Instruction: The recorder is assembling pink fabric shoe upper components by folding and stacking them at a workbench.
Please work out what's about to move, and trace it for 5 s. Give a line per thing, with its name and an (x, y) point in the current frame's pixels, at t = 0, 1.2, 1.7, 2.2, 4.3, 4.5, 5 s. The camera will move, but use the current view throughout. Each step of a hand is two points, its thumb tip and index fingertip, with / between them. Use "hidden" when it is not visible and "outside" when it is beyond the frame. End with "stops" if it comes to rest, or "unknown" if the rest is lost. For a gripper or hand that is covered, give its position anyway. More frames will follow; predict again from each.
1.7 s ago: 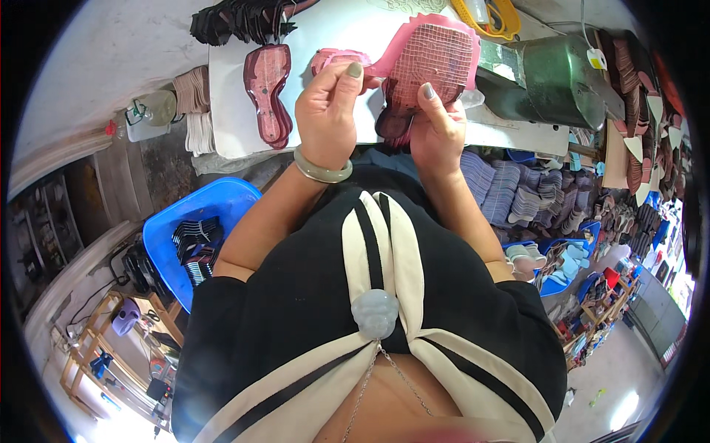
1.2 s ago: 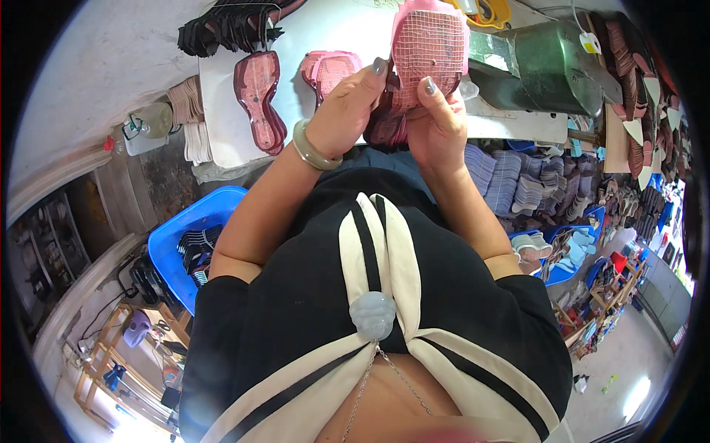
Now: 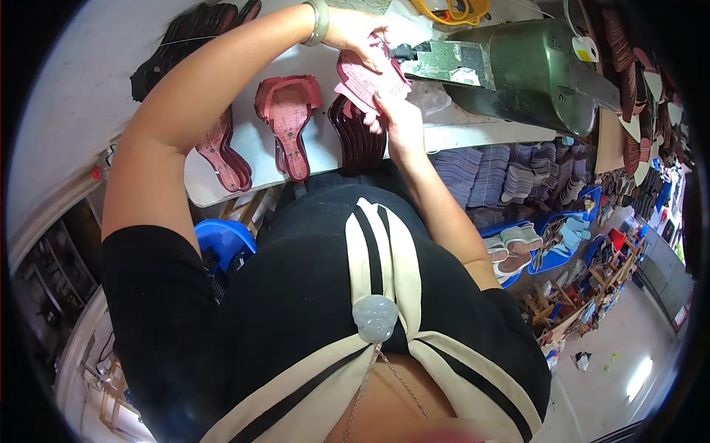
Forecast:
pink insole with maroon edging: (366, 69) (346, 64) (363, 91) (362, 89) (200, 164) stops
pink insole with maroon edging: (288, 120) (288, 120) (288, 120) (288, 120) (305, 103) (308, 101) (303, 114)
left hand: (381, 67)/(389, 39) (353, 53)/(349, 35) (373, 72)/(349, 51) (367, 53)/(330, 44) (268, 133)/(260, 124) (250, 102)/(247, 92) (290, 84)/(295, 84)
right hand: (380, 93)/(368, 102) (370, 74)/(363, 83) (363, 114)/(365, 113) (372, 103)/(371, 95) (310, 154)/(326, 115) (310, 155)/(331, 112) (322, 152)/(313, 139)

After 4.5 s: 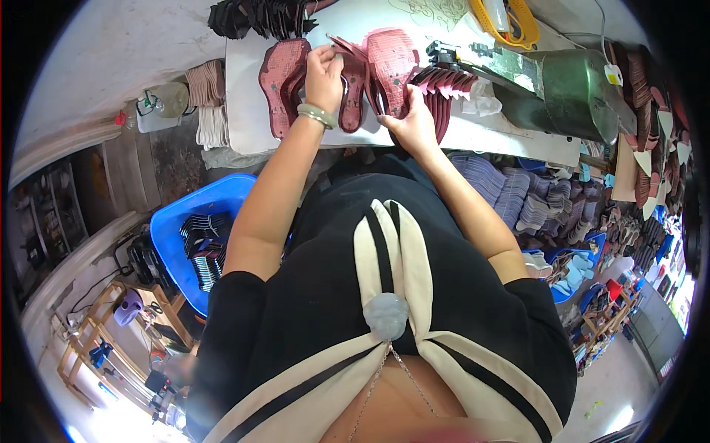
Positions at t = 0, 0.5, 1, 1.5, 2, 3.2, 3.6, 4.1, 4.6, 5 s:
pink insole with maroon edging: (392, 69) (377, 83) (464, 94) (458, 97) (462, 101) (460, 82) (457, 80) (429, 83) (438, 58) (433, 52)
left hand: (339, 53)/(333, 47) (371, 56)/(372, 58) (405, 42)/(429, 61) (421, 74)/(414, 58) (438, 97)/(438, 80) (439, 92)/(440, 75) (436, 67)/(430, 66) (438, 64)/(456, 57) (461, 48)/(471, 41) (456, 47)/(467, 41)
right hand: (380, 119)/(406, 86) (390, 120)/(386, 105) (445, 131)/(429, 111) (469, 112)/(447, 80) (476, 127)/(447, 84) (474, 112)/(464, 81) (431, 106)/(428, 87) (452, 105)/(441, 113) (460, 71)/(445, 73) (461, 63)/(448, 68)

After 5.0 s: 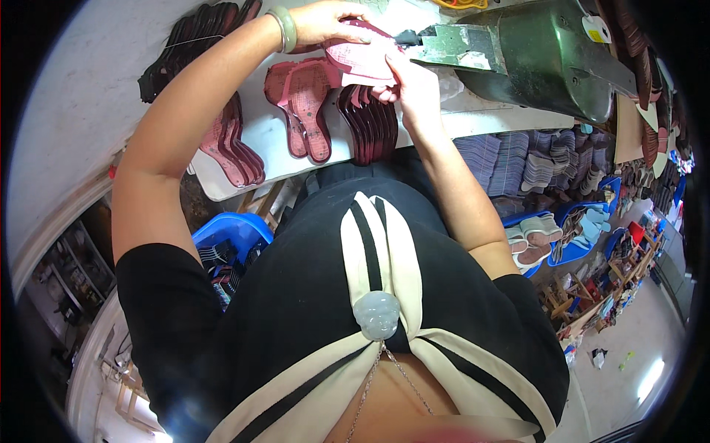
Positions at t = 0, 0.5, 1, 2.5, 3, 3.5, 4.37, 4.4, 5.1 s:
pink insole with maroon edging: (357, 53) (348, 52) (358, 80) (215, 138) stops
pink insole with maroon edging: (309, 105) (309, 105) (309, 105) (309, 105) (305, 111) (292, 112) (294, 133) (289, 135) (302, 143)
left hand: (368, 49)/(386, 33) (356, 40)/(356, 28) (367, 62)/(356, 37) (198, 121)/(182, 118) (304, 131)/(298, 118) (300, 123)/(300, 113) (298, 132)/(297, 120) (290, 132)/(295, 120) (280, 117)/(293, 109)
right hand: (389, 59)/(377, 69) (375, 66)/(369, 80) (391, 72)/(391, 81) (298, 124)/(296, 121) (315, 115)/(326, 100) (301, 116)/(316, 111) (302, 116)/(301, 106) (302, 117)/(299, 105) (319, 152)/(318, 130)

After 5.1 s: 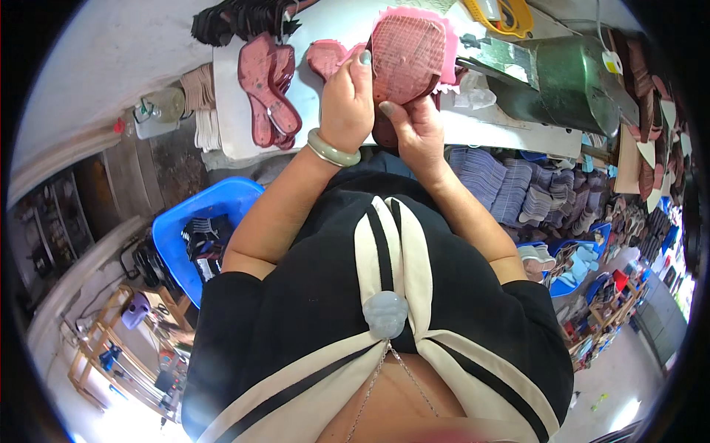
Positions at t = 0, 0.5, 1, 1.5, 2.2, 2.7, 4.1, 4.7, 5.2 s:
pink insole with maroon edging: (405, 71) (420, 85) (433, 45) (424, 41) (417, 57) (435, 64) (274, 113) stops
pink insole with maroon edging: hidden (359, 86) (359, 86) (359, 86) (359, 86) (359, 86) (358, 85) (407, 70) (418, 81)
left hand: (368, 60)/(370, 64) (423, 71)/(427, 58) (445, 41)/(459, 34) (430, 40)/(435, 33) (425, 49)/(420, 28) (437, 50)/(410, 34) (286, 82)/(290, 75) (378, 64)/(377, 69) (420, 57)/(425, 56)
right hand: (383, 109)/(388, 88) (433, 108)/(427, 120) (443, 64)/(428, 67) (453, 58)/(441, 67) (445, 59)/(441, 69) (436, 87)/(432, 86) (357, 72)/(356, 71) (387, 96)/(393, 71) (466, 90)/(449, 90)

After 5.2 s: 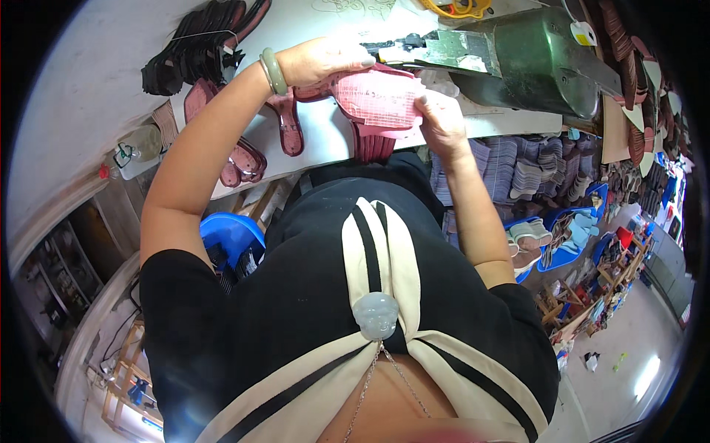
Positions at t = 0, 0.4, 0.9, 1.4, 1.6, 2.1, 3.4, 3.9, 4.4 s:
pink insole with maroon edging: (366, 95) (375, 81) (374, 54) (362, 52) (361, 50) (359, 53) (356, 80) (327, 99) (318, 114)
pink insole with maroon edging: (286, 113) (286, 113) (286, 113) (286, 113) (286, 113) (286, 113) hidden hidden (265, 99)
left hand: (361, 72)/(368, 67) (384, 62)/(378, 49) (383, 42)/(392, 34) (371, 47)/(376, 38) (366, 44)/(369, 34) (357, 39)/(353, 25) (337, 67)/(327, 47) (299, 88)/(297, 73) (292, 117)/(250, 99)
right hand: (416, 97)/(401, 98) (385, 110)/(380, 122) (385, 74)/(373, 81) (394, 64)/(385, 73) (382, 67)/(376, 81) (383, 60)/(378, 74) (383, 85)/(372, 85) (337, 122)/(336, 108) (319, 123)/(315, 113)

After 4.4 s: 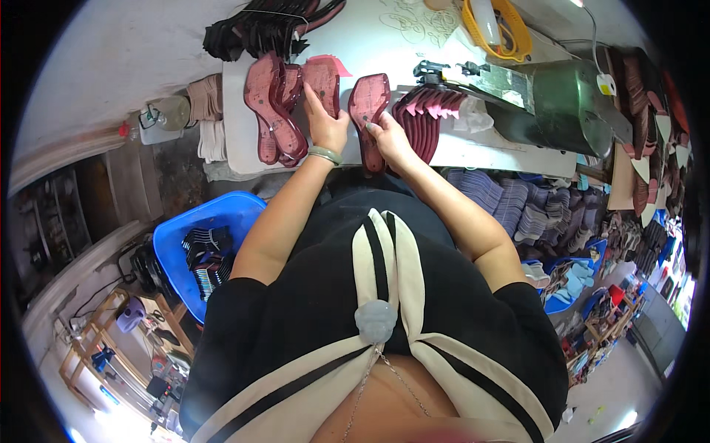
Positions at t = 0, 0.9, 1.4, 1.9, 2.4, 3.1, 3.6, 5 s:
pink insole with maroon edging: (369, 115) (352, 151) stops
pink insole with maroon edging: (323, 89) (393, 91) (416, 101) (420, 111) (420, 114) (419, 100) (426, 82) (422, 74)
left hand: (340, 114)/(306, 86) (344, 83)/(359, 86) (379, 74)/(368, 64) (360, 55)/(379, 63) (383, 74)/(392, 81) (386, 83)/(403, 100) (441, 78)/(445, 56) (439, 64)/(440, 56)
right hand: (365, 125)/(362, 116) (404, 112)/(403, 90) (421, 141)/(426, 116) (436, 138)/(440, 106) (423, 156)/(420, 124) (420, 140)/(419, 120) (444, 97)/(431, 105) (446, 77)/(440, 87)

